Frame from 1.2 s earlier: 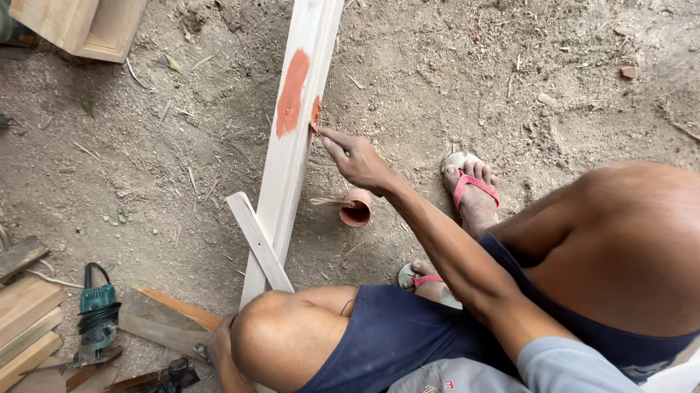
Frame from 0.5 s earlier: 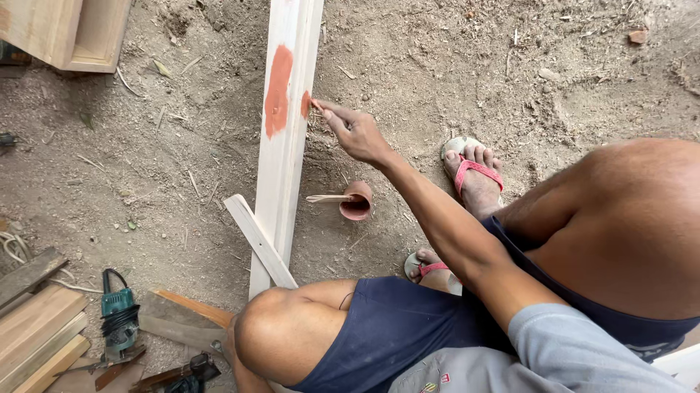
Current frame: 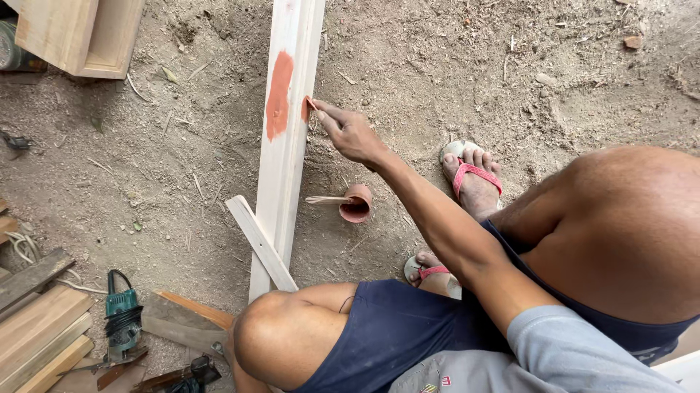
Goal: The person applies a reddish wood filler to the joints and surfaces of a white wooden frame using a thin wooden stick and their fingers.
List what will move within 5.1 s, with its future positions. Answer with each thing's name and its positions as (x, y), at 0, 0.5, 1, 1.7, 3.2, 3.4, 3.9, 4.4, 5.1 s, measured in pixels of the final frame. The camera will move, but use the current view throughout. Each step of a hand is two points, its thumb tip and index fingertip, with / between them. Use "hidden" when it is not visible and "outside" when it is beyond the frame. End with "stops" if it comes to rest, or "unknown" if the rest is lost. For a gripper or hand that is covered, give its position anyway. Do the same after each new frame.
putty knife with black handle: (318, 109) (358, 113) (348, 112) (334, 133) (325, 167) (328, 134) (332, 130) (333, 161) (351, 9)
left hand: (237, 316)/(243, 320) (242, 312)/(247, 316) (240, 314)/(251, 312) (241, 312)/(247, 318) (223, 315)/(230, 314) (227, 317)/(234, 319) stops
right hand: (326, 119)/(318, 108) (320, 124)/(317, 112) (308, 117)/(303, 108) (322, 102)/(313, 114) (298, 146)/(289, 132) (308, 113)/(300, 100) (308, 103)/(298, 94) (309, 143)/(300, 146) (311, 9)/outside

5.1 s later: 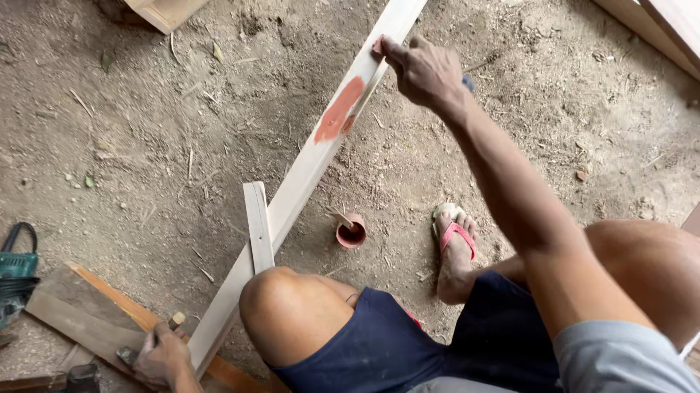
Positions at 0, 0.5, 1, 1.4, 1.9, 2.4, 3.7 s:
putty knife with black handle: (421, 67) (428, 42) (360, 202) (264, 263) (222, 299) outside hidden
hammer with wooden handle: (151, 338) (154, 337) (142, 347) (150, 333) (154, 332) (157, 333) (104, 296)
left hand: (161, 319)/(170, 321) (163, 319)/(172, 326) (153, 321)/(160, 317) (169, 302)/(161, 308) (166, 308)/(151, 309) (173, 293)/(167, 296) (121, 273)/(79, 270)
right hand: (392, 52)/(385, 44) (411, 49)/(397, 53) (339, 196)/(344, 206) (264, 274)/(251, 256) (217, 309)/(203, 295) outside (484, 233)/(466, 197)

